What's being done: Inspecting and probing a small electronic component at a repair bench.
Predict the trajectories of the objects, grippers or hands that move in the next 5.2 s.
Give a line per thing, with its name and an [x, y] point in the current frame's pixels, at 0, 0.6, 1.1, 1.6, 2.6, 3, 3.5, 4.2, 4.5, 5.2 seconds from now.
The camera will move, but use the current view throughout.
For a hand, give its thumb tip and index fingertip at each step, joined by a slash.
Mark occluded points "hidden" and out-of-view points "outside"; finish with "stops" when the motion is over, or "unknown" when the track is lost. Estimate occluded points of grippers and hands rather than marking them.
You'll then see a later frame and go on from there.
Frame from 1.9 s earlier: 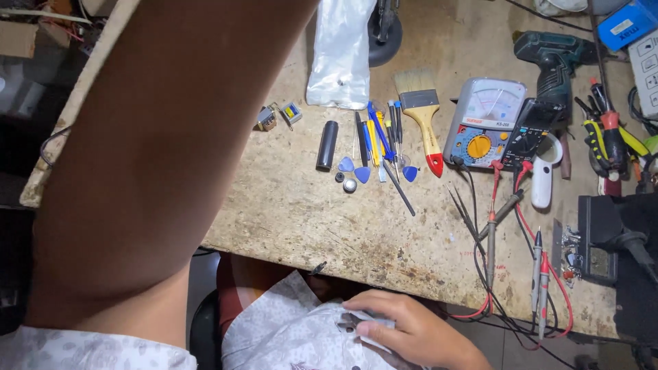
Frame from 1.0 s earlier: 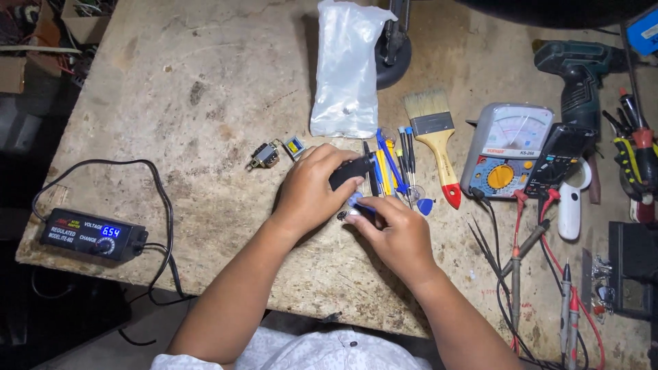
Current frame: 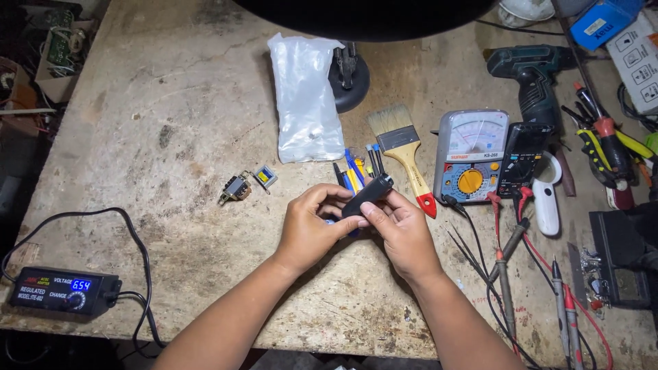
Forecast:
black cylindrical device: [367, 196] [362, 196] [367, 197] [363, 200] [360, 202] [342, 191] [363, 209] [368, 219] [365, 217] [308, 179]
left hand: [365, 220]/[351, 194] [365, 222]/[357, 188] [360, 219]/[362, 184] [359, 222]/[357, 183] [356, 222]/[353, 182] [340, 196]/[339, 181] [359, 219]/[362, 192] [365, 226]/[363, 206] [362, 226]/[361, 203] [324, 188]/[312, 162]
right hand: [365, 202]/[364, 182] [359, 204]/[357, 179] [370, 201]/[365, 185] [370, 201]/[365, 190] [364, 205]/[359, 193] [349, 222]/[355, 191] [360, 220]/[366, 187] [355, 229]/[366, 205] [355, 227]/[362, 203] [358, 230]/[354, 214]

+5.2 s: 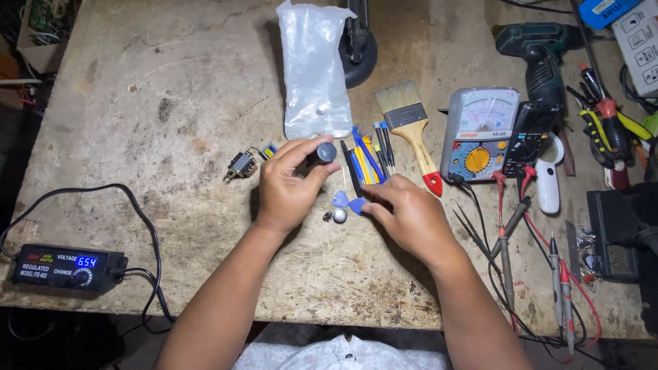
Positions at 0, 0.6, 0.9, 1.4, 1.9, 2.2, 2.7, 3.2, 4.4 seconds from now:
black cylindrical device: [322, 155] [299, 138] [328, 159] [336, 157] [338, 157] [352, 165] [357, 171] [353, 172] [318, 146]
blue triangular pick: [358, 206] [362, 188] [364, 178] [369, 160] [377, 163] [367, 167] [369, 168] [365, 171] [380, 205]
left hand: [340, 163]/[329, 136] [315, 140]/[300, 119] [346, 164]/[335, 140] [348, 161]/[337, 141] [349, 161]/[341, 137] [360, 172]/[359, 150] [360, 175]/[363, 156] [356, 177]/[359, 158] [330, 152]/[318, 126]
right hand: [370, 207]/[365, 191] [345, 191]/[344, 186] [358, 169]/[358, 167] [377, 162]/[374, 158] [380, 164]/[381, 162] [367, 170]/[372, 166] [369, 171]/[374, 167] [366, 173]/[368, 170] [388, 170]/[386, 161]

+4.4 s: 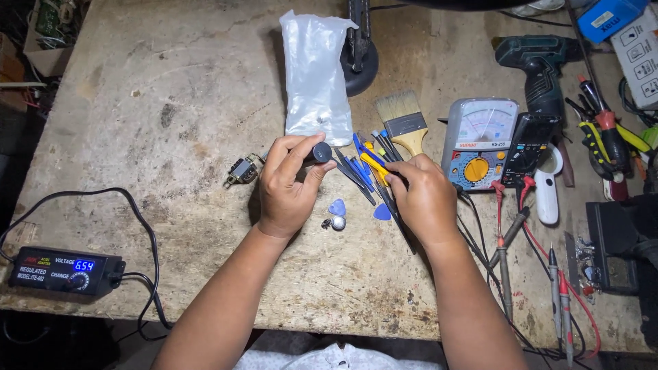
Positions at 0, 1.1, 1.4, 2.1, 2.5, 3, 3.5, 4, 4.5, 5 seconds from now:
black cylindrical device: [321, 153] [321, 154] [316, 152] [318, 153] [321, 155] [323, 162] [322, 159] [335, 167] [346, 184] [352, 195]
blue plastic pry tool: [360, 173] [360, 173] [360, 173] [360, 173] [360, 173] [347, 171] [369, 192] [366, 191] [368, 181] [374, 190]
left hand: [333, 160]/[322, 134] [336, 162]/[323, 134] [331, 159]/[317, 131] [334, 160]/[320, 132] [334, 161]/[321, 133] [337, 168]/[331, 142] [332, 166]/[330, 142] [345, 174]/[346, 153] [355, 188]/[361, 169] [364, 204]/[359, 182]
right hand: [390, 178]/[388, 169] [396, 170]/[395, 166] [395, 183]/[393, 179] [374, 193]/[369, 188] [377, 189]/[371, 181] [353, 184]/[358, 179] [365, 179]/[362, 177] [368, 187]/[361, 179] [373, 185]/[360, 171] [371, 195]/[361, 185]

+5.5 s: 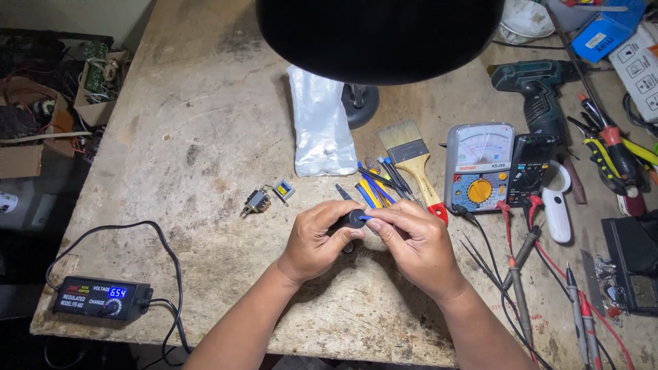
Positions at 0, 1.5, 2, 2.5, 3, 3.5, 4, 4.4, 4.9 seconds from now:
blue plastic pry tool: [367, 218] [393, 225] [386, 228] [372, 215] [378, 222] [368, 220] [373, 215] [371, 214] [365, 212]

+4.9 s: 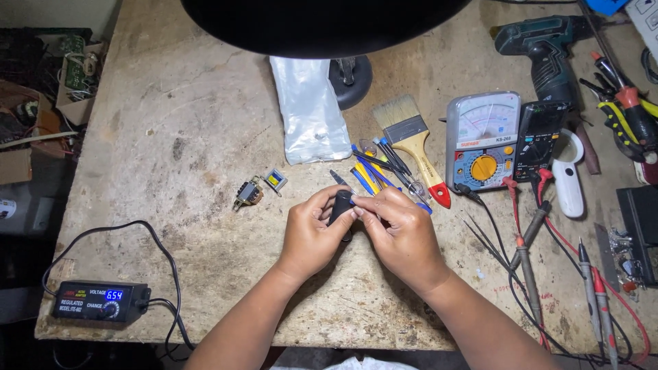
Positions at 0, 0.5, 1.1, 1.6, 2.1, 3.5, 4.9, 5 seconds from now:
black cylindrical device: [341, 207] [341, 206] [347, 217] [342, 212] [341, 213] [357, 205] [354, 213] [352, 208]
blue plastic pry tool: [355, 203] [352, 203] [360, 196] [356, 200] [350, 204] [390, 212] [387, 228] [381, 226]
right hand: [359, 208]/[349, 201] [356, 209]/[346, 201] [367, 198]/[358, 189] [361, 202]/[353, 195] [354, 207]/[345, 202] [355, 218]/[358, 202] [347, 220]/[352, 200] [346, 217]/[350, 194]

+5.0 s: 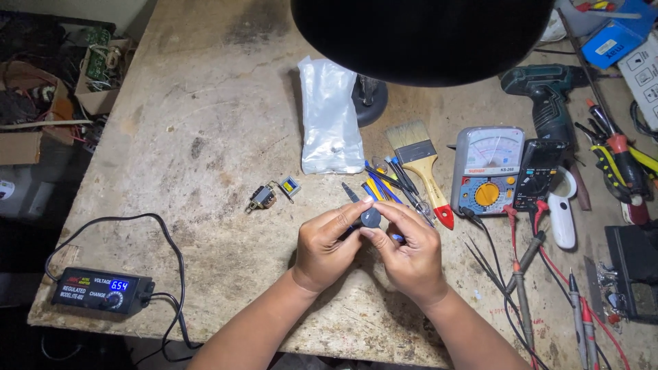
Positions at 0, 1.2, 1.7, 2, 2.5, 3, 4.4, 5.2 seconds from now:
black cylindrical device: [370, 218] [375, 226] [362, 204] [355, 199] [366, 207] [372, 212] stops
blue plastic pry tool: [397, 237] [415, 239] [398, 250] [407, 222] [405, 217] [401, 229] [413, 237] [422, 235]
left hand: [369, 224]/[371, 203] [375, 228]/[376, 211] [357, 201]/[368, 200] [360, 206]/[357, 192] [373, 225]/[357, 199] [367, 222]/[362, 204] [363, 215]/[369, 199] [368, 222]/[373, 201]
right hand: [364, 226]/[370, 205] [365, 233]/[376, 212] [362, 229]/[362, 218] [369, 228]/[372, 204] [379, 217]/[373, 202] [370, 228]/[372, 206] [369, 227]/[375, 206] [377, 223]/[382, 205]

